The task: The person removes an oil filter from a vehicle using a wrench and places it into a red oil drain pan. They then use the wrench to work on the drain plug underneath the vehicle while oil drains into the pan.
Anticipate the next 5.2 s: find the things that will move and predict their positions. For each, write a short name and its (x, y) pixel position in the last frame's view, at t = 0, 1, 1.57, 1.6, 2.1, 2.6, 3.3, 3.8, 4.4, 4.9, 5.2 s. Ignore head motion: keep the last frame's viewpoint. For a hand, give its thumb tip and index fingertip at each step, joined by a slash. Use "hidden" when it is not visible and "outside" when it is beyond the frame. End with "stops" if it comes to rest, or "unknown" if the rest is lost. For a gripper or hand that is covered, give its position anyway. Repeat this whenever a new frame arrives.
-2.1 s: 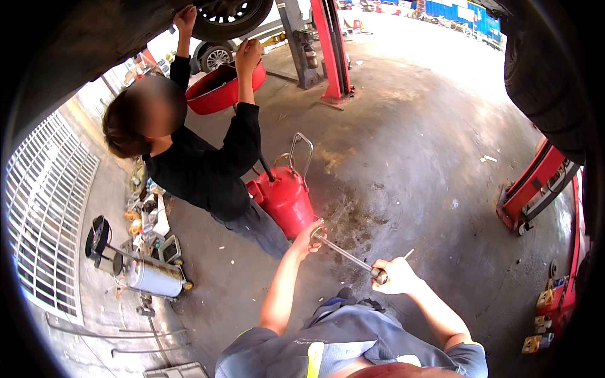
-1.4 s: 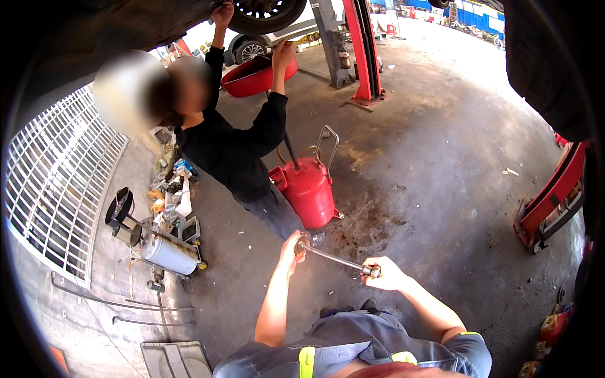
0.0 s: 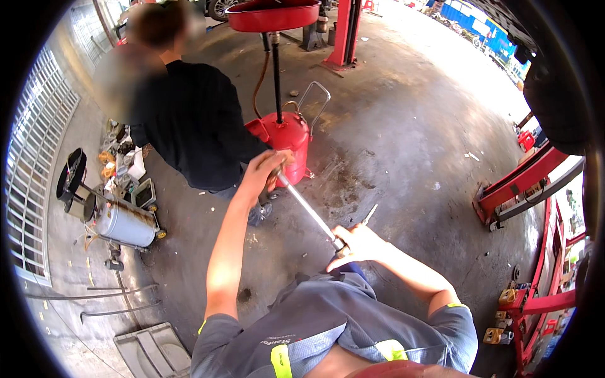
steel ratchet wrench with extension bar and filter socket: (320, 222) (296, 5) outside outside outside outside outside outside outside outside outside
left hand: (280, 156)/(284, 163) outside outside outside outside outside outside outside stops
right hand: (331, 268)/(336, 238) (296, 28)/(302, 6) outside outside outside outside outside outside outside outside outside

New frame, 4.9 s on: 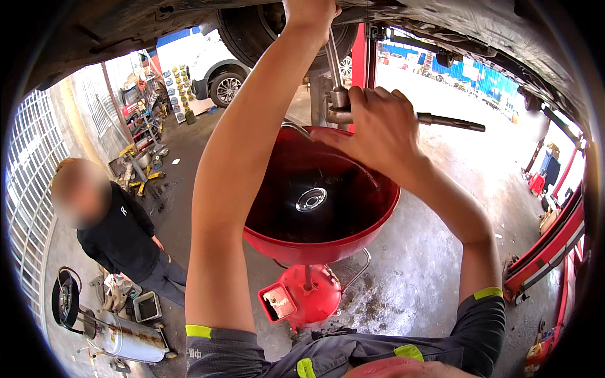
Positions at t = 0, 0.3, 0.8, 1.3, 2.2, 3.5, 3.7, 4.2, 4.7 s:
steel ratchet wrench with extension bar and filter socket: (339, 93) (353, 89) (347, 93) (363, 76) (357, 78) (335, 86) (338, 88) (336, 87) (343, 88)
right hand: (326, 131)/(356, 104) (332, 118)/(346, 115) (334, 114)/(355, 96) (348, 104)/(349, 98) (345, 104)/(347, 90) (314, 112)/(320, 67) (326, 111)/(344, 55) (316, 111)/(319, 64) (324, 116)/(315, 65)

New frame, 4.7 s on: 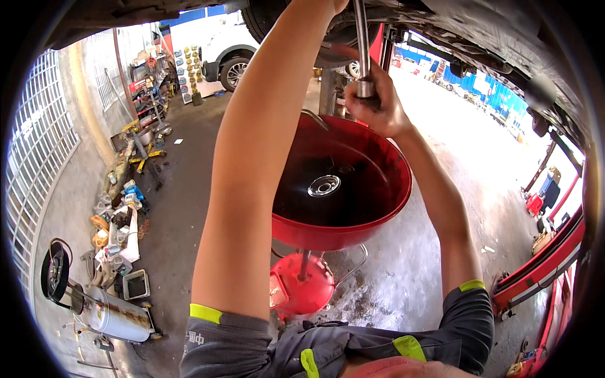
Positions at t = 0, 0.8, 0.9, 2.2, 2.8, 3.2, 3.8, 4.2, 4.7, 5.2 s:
steel ratchet wrench with extension bar and filter socket: (365, 80) (371, 78) (367, 77) (356, 78) (362, 78) (343, 80) (356, 83) (360, 81) (349, 79) (342, 79)
right hand: (345, 105)/(341, 55) (351, 98)/(356, 44) (346, 100)/(351, 45) (339, 104)/(339, 43) (338, 101)/(354, 39) (340, 107)/(368, 44) (340, 102)/(363, 38) (345, 102)/(361, 42) (337, 106)/(372, 35) (329, 101)/(367, 31)

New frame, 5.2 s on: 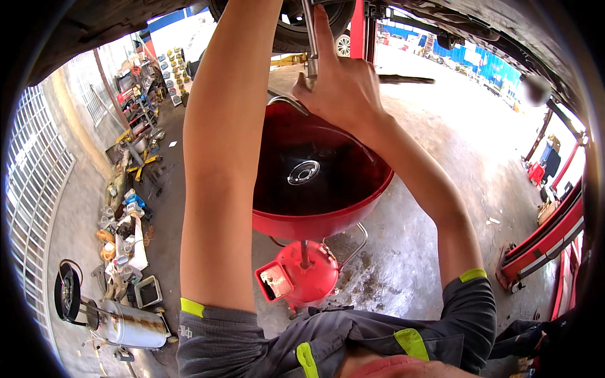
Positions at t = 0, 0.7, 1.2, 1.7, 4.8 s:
steel ratchet wrench with extension bar and filter socket: (312, 60) (306, 63) (311, 63) (306, 62) (403, 326)
right hand: (301, 85)/(330, 7) (299, 83)/(323, 8) (301, 89)/(333, 13) (288, 89)/(304, 20) (398, 330)/(398, 335)

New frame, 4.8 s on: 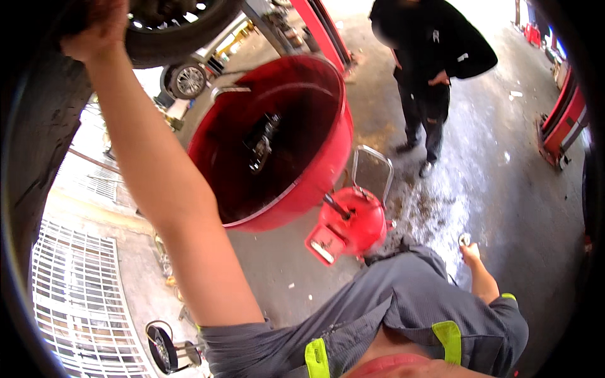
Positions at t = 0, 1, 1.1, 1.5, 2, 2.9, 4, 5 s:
steel ratchet wrench with extension bar and filter socket: (465, 241) (455, 237) (455, 236) (453, 236) (451, 231) (259, 41) (181, 70) (179, 89)
right hand: (461, 247)/(463, 252) (454, 245)/(458, 247) (454, 245)/(458, 248) (452, 245)/(457, 249) (456, 230)/(457, 238) (271, 57)/(214, 13) (273, 40)/(284, 5) (250, 60)/(249, 36)

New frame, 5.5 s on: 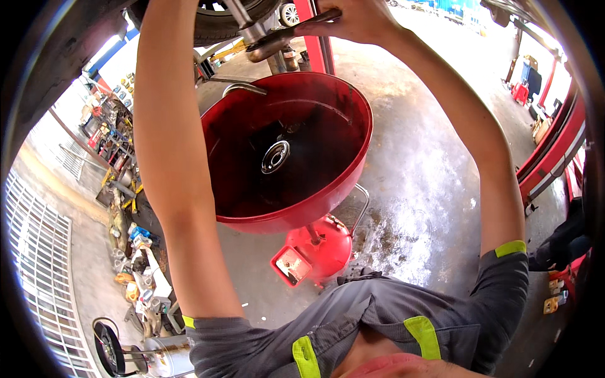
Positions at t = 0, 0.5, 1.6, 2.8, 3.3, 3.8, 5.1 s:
steel ratchet wrench with extension bar and filter socket: (255, 36) (253, 46) (249, 41) (249, 48) (254, 39) (233, 46) (244, 41)
right hand: (306, 34)/(343, 19) (322, 45)/(374, 26) (248, 66)/(254, 15) (264, 82)/(312, 44) (239, 78)/(267, 50) (241, 70)/outside (245, 68)/outside

